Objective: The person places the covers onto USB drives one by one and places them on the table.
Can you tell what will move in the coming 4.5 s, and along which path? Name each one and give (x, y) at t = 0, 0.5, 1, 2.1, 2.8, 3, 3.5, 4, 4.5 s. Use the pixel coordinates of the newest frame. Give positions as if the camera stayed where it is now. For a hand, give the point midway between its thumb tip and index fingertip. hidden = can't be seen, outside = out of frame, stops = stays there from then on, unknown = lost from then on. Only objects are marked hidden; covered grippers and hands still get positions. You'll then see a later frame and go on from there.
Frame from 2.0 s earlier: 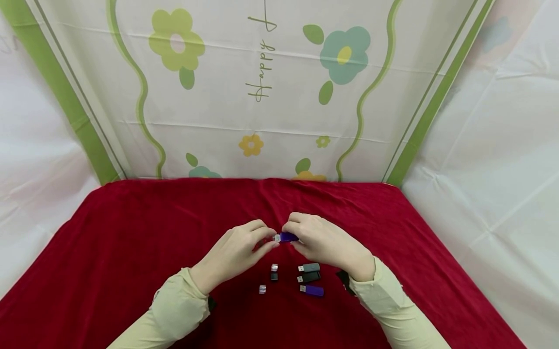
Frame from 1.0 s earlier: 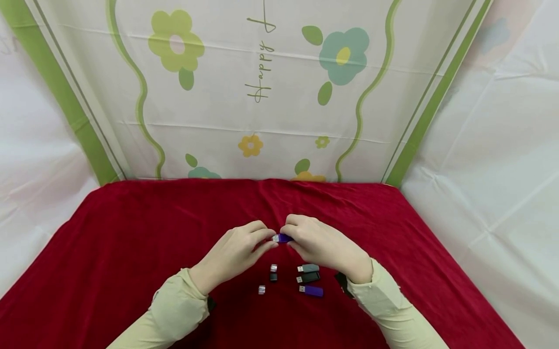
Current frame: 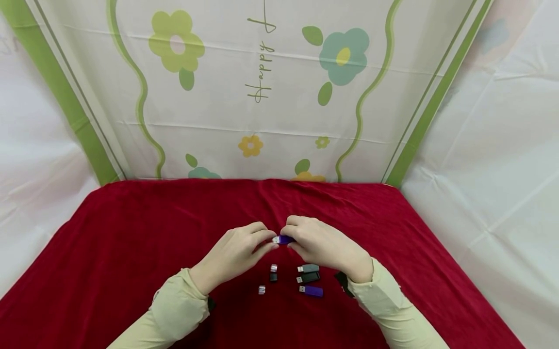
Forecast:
purple USB drive: (285, 239) (293, 234) (299, 235) (299, 247) stops
clear USB cap: (276, 239) (284, 234) (291, 235) (293, 247) stops
right hand: (287, 246) (296, 239) (304, 239) (309, 249) (309, 251) (312, 260) stops

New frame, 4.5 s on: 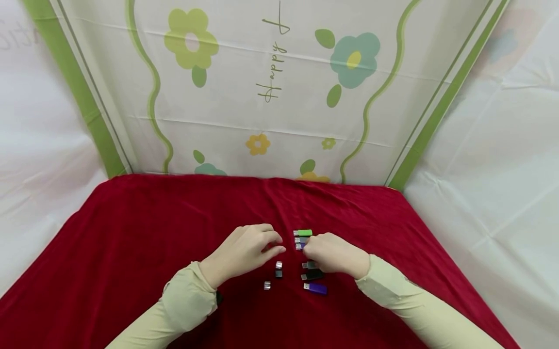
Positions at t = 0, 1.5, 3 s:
dark gray USB drive: (311, 265) (309, 260) (316, 230)
right hand: (318, 262) (318, 263) (316, 238)

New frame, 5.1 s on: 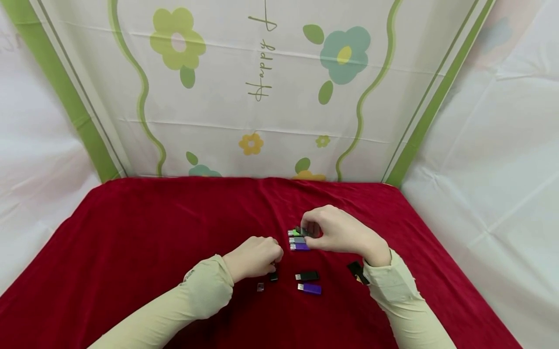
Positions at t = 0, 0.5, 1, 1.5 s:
left hand: (270, 270) (272, 267) (275, 244) (271, 239)

